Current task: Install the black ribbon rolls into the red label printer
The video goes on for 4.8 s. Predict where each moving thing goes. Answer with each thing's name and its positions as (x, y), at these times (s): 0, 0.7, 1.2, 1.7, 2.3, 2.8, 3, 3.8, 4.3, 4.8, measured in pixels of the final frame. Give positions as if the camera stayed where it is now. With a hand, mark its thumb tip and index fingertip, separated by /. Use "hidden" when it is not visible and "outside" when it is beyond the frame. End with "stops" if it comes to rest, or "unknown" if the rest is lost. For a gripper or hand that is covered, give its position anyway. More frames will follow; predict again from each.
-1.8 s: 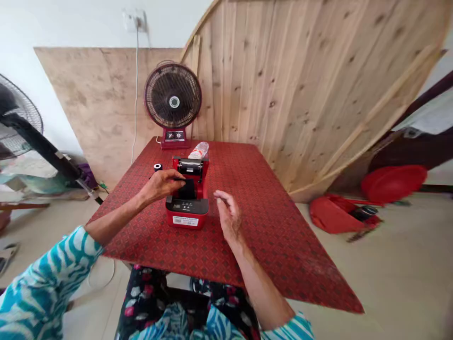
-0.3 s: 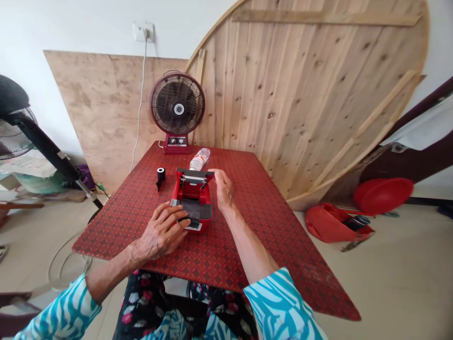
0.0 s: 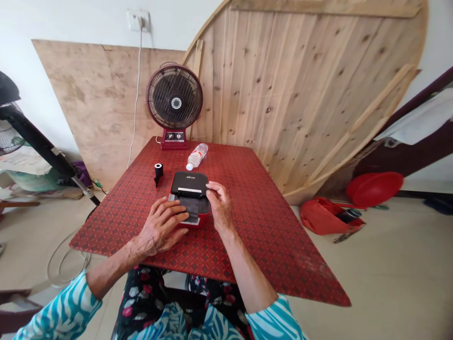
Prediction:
left hand: (182, 228)/(189, 217) (178, 189)/(175, 177) (173, 193)/(175, 178) (173, 196)/(176, 178) (173, 196)/(175, 179) (187, 181)/(187, 175) (203, 184)/(205, 181) (194, 183)/(192, 188) (189, 192)/(190, 193) (194, 194)/(195, 187)

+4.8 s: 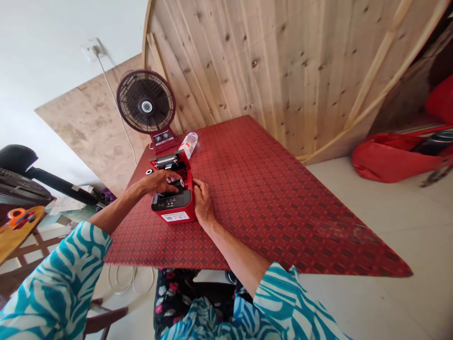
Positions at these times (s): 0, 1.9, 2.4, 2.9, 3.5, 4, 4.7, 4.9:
black ribbon roll with white core: (176, 185) (130, 198) stops
black ribbon roll with white core: (149, 173) (149, 173) (149, 173) (148, 178) (145, 187) (155, 188) (167, 185) (171, 186)
left hand: (179, 191)/(181, 184) (140, 198)/(135, 196) (139, 177)/(141, 175) unknown

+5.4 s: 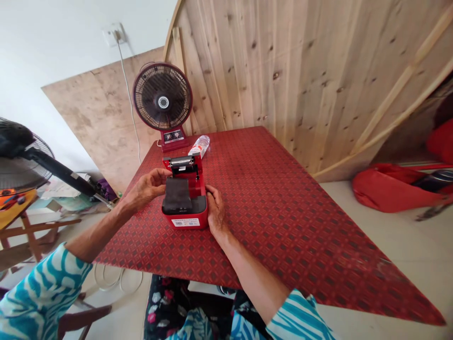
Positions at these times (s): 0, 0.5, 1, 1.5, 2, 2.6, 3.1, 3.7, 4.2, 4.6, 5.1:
black ribbon roll with white core: (176, 185) (166, 189) (171, 179) (187, 191) (184, 195) (185, 193) (183, 196) stops
left hand: (173, 188)/(171, 178) (162, 191)/(177, 180) (171, 182)/(178, 174) (189, 194)/(194, 187) (182, 197)/(184, 191) (185, 202)/(187, 203) (183, 218)/(189, 215) (182, 220)/(186, 215) (182, 221)/(186, 216) (166, 190)/(168, 182) (170, 193)/(170, 181)
right hand: (209, 194)/(203, 187) (209, 193)/(204, 186) (209, 194)/(204, 187) (208, 193)/(203, 186) (209, 194)/(204, 187) (209, 194)/(204, 187) (210, 195)/(204, 188) (202, 159)/(200, 155) (202, 187)/(203, 182) (201, 187)/(204, 177) (202, 188)/(204, 177)

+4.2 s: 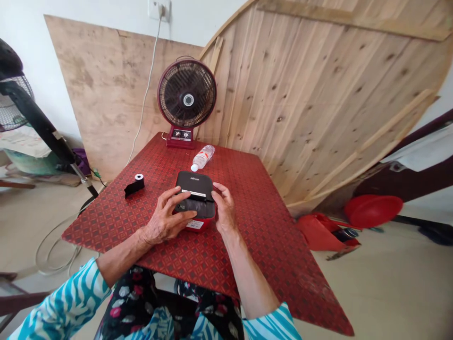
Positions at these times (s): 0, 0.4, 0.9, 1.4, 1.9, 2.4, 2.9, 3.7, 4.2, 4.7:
black ribbon roll with white core: (193, 194) (193, 194) (193, 194) (193, 194) (193, 194) (193, 194) (195, 194) (190, 195) (197, 190) (162, 164)
left hand: (188, 219)/(195, 215) (178, 184)/(177, 176) (181, 188)/(179, 176) (175, 198)/(181, 177) (176, 199)/(181, 178) (176, 199)/(180, 179) (193, 192)/(199, 190) (192, 198)/(196, 197) (193, 193)/(202, 188) (164, 167)/(161, 159)

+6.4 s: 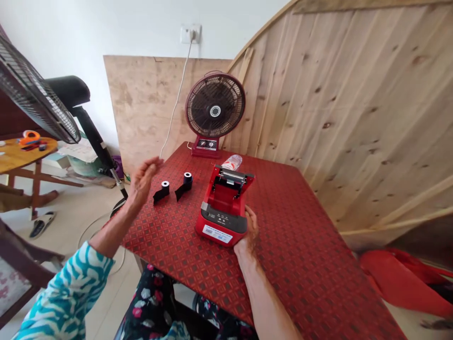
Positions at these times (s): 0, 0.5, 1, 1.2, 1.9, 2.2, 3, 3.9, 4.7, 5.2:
black ribbon roll with white core: (165, 188) (165, 189) (201, 186) (229, 197) (222, 204) (232, 208) (237, 209) (226, 206) hidden hidden
left hand: (159, 169)/(162, 161) (167, 190)/(169, 186) (198, 191)/(200, 181) (226, 201)/(231, 194) (223, 205)/(229, 209) (225, 213)/(227, 209) (232, 220)/(232, 222) (220, 230)/(230, 233) (217, 238)/(229, 236) (211, 195)/(210, 183)
right hand: (245, 213)/(243, 208) (246, 212)/(242, 207) (246, 212)/(242, 204) (247, 212)/(242, 203) (247, 213)/(241, 203) (247, 213)/(242, 204) (246, 213)/(242, 204) (247, 213)/(243, 206) (248, 207)/(246, 206) (245, 206)/(248, 197)

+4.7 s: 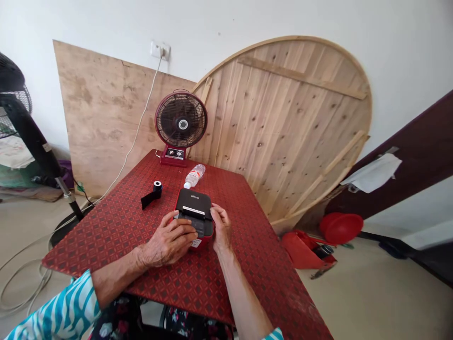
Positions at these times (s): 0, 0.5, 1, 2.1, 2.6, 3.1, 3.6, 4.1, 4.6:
left hand: (189, 243)/(200, 239) (182, 201)/(180, 190) (176, 201)/(181, 193) (175, 211)/(179, 191) (176, 213)/(183, 193) (176, 211)/(182, 194) (186, 200)/(188, 191) (197, 207)/(198, 211) (194, 212)/(195, 212)

